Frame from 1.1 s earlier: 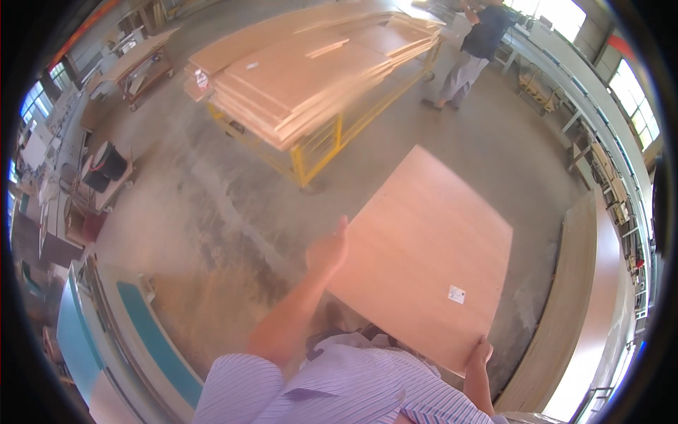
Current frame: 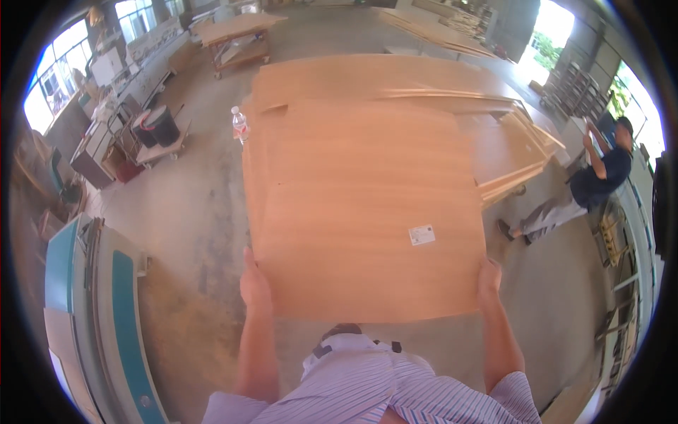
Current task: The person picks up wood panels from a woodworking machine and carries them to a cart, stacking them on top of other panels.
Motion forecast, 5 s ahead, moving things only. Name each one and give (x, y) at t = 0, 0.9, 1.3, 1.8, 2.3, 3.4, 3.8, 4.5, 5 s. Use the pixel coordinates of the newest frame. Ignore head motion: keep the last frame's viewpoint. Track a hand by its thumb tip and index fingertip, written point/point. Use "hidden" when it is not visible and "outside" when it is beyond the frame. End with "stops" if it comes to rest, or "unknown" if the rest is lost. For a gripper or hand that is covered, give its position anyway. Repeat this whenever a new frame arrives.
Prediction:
square wood panel with white label: (371, 212) (361, 163) (376, 160) (371, 160) (348, 189) (348, 189) hidden hidden hidden
left hand: (245, 253)/(264, 261) (256, 221)/(253, 236) (289, 225)/(273, 211) (283, 234)/(267, 221) (299, 308)/(271, 297) outside outside unknown
right hand: (483, 257)/(481, 262) (453, 203)/(457, 203) (458, 236)/(467, 219) (450, 240)/(454, 215) (444, 269)/(443, 265) (262, 350)/(262, 341) (206, 376)/(215, 372) outside outside

